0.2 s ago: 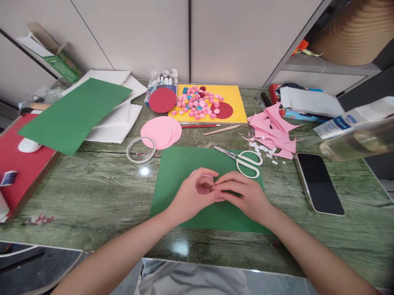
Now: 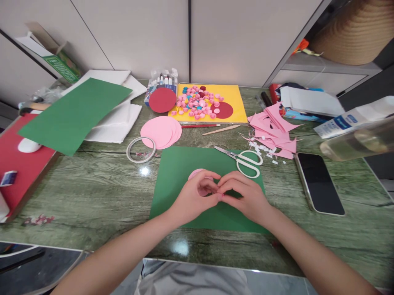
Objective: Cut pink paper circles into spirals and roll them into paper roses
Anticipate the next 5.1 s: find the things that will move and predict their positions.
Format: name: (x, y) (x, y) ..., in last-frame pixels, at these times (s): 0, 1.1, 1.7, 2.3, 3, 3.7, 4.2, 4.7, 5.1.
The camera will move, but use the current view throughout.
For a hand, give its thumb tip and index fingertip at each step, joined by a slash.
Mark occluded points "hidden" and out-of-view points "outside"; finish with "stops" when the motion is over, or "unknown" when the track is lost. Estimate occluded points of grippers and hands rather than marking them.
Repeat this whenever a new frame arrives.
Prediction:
pink paper spiral: (203, 182) (204, 182) (211, 189) (206, 189) (215, 190) (238, 213) (245, 202) (243, 201) hidden
left hand: (225, 197)/(220, 181) (225, 197)/(220, 183) (222, 192)/(217, 177) (196, 161)/(194, 158) unknown
right hand: (219, 195)/(220, 196) (220, 196)/(222, 195) (223, 192)/(213, 188) (232, 178)/(229, 175) unknown

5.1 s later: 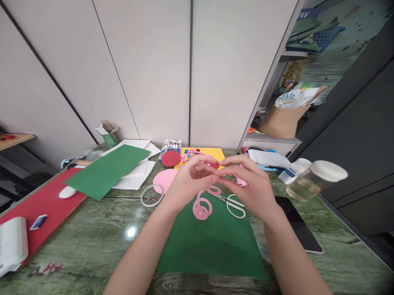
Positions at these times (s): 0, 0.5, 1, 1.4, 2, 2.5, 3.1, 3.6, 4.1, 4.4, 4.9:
pink paper spiral: (204, 203) (207, 197) (202, 200) (205, 201) (206, 201) (199, 202) (200, 201) (207, 200) (206, 211) (213, 201) (207, 207)
left hand: (219, 178)/(217, 164) (219, 177)/(212, 163) (219, 177)/(212, 161) (215, 178)/(216, 162) (214, 178)/(214, 160) (218, 176)/(214, 162) (217, 176)/(214, 162) (217, 175)/(214, 163) (217, 187)/(219, 170) (221, 182)/(221, 168) (219, 181)/(217, 164)
right hand: (221, 179)/(217, 177) (223, 176)/(220, 172) (223, 176)/(221, 173) (225, 179)/(222, 176) (225, 178)/(220, 175) (224, 177)/(224, 175) (220, 178)/(216, 174) (219, 176)/(211, 169) (215, 184)/(210, 185) (218, 179)/(220, 183) (218, 179)/(214, 178)

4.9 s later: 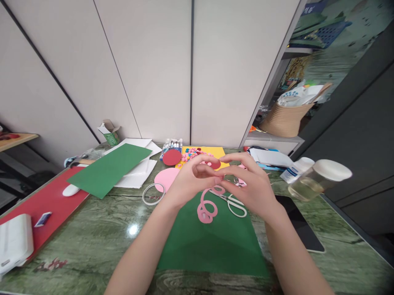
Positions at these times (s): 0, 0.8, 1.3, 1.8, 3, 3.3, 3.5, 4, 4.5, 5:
pink paper spiral: (209, 206) (211, 196) (204, 198) (218, 195) (220, 197) (213, 193) (209, 195) (222, 197) (211, 193) (219, 192)
left hand: (221, 180)/(219, 163) (224, 178)/(220, 161) (220, 179)/(218, 160) (224, 178)/(221, 161) (226, 179)/(220, 162) (222, 180)/(217, 162) (224, 177)/(219, 159) (231, 181)/(226, 165) (223, 177)/(218, 161) (228, 175)/(221, 163)
right hand: (220, 177)/(216, 176) (221, 172)/(223, 177) (220, 176)/(209, 172) (220, 174)/(225, 177) (222, 175)/(225, 178) (224, 177)/(216, 175) (223, 175)/(213, 172) (226, 172)/(231, 180) (223, 177)/(215, 172) (225, 171)/(226, 173)

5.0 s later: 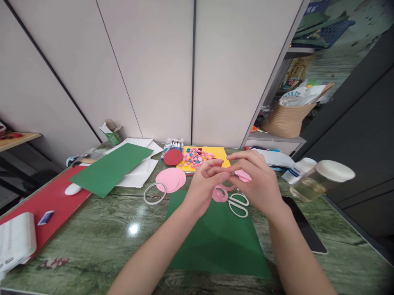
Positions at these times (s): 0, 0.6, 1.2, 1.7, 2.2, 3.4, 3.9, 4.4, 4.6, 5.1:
pink paper spiral: (221, 192) (214, 194) (221, 198) (217, 196) (222, 184) (224, 188) (219, 197) (217, 191) (225, 191) (219, 194)
right hand: (227, 171)/(228, 173) (227, 176)/(217, 172) (228, 173)/(230, 174) (228, 181)/(215, 174) (228, 172)/(229, 175) (228, 175)/(229, 177) (228, 179)/(222, 173) (227, 177)/(223, 174) (229, 175)/(226, 174) (226, 179)/(222, 176)

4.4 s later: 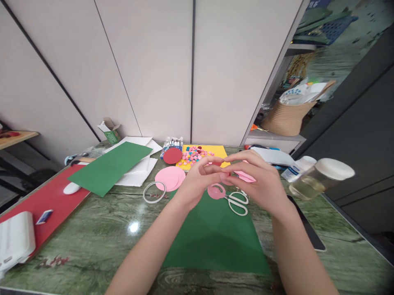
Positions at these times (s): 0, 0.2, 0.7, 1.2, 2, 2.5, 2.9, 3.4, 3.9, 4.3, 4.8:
pink paper spiral: (217, 190) (225, 189) (219, 193) (217, 187) (215, 184) (220, 186) (220, 192) (228, 183) (222, 189) (222, 187) (221, 191)
right hand: (227, 175)/(223, 172) (229, 173)/(226, 173) (226, 177)/(222, 174) (227, 174)/(231, 176) (227, 177)/(217, 174) (226, 175)/(225, 174) (227, 181)/(216, 177) (228, 174)/(226, 174) (227, 177)/(220, 173) (227, 173)/(222, 172) (225, 175)/(229, 176)

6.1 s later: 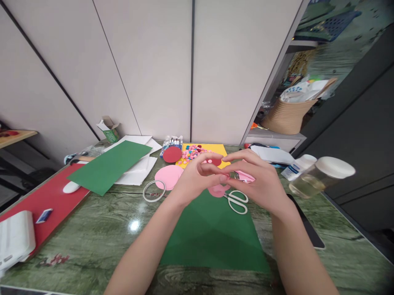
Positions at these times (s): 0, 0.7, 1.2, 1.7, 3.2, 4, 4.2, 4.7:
pink paper spiral: (219, 189) (219, 182) (218, 184) (214, 188) (224, 184) (221, 179) (223, 182) (218, 188)

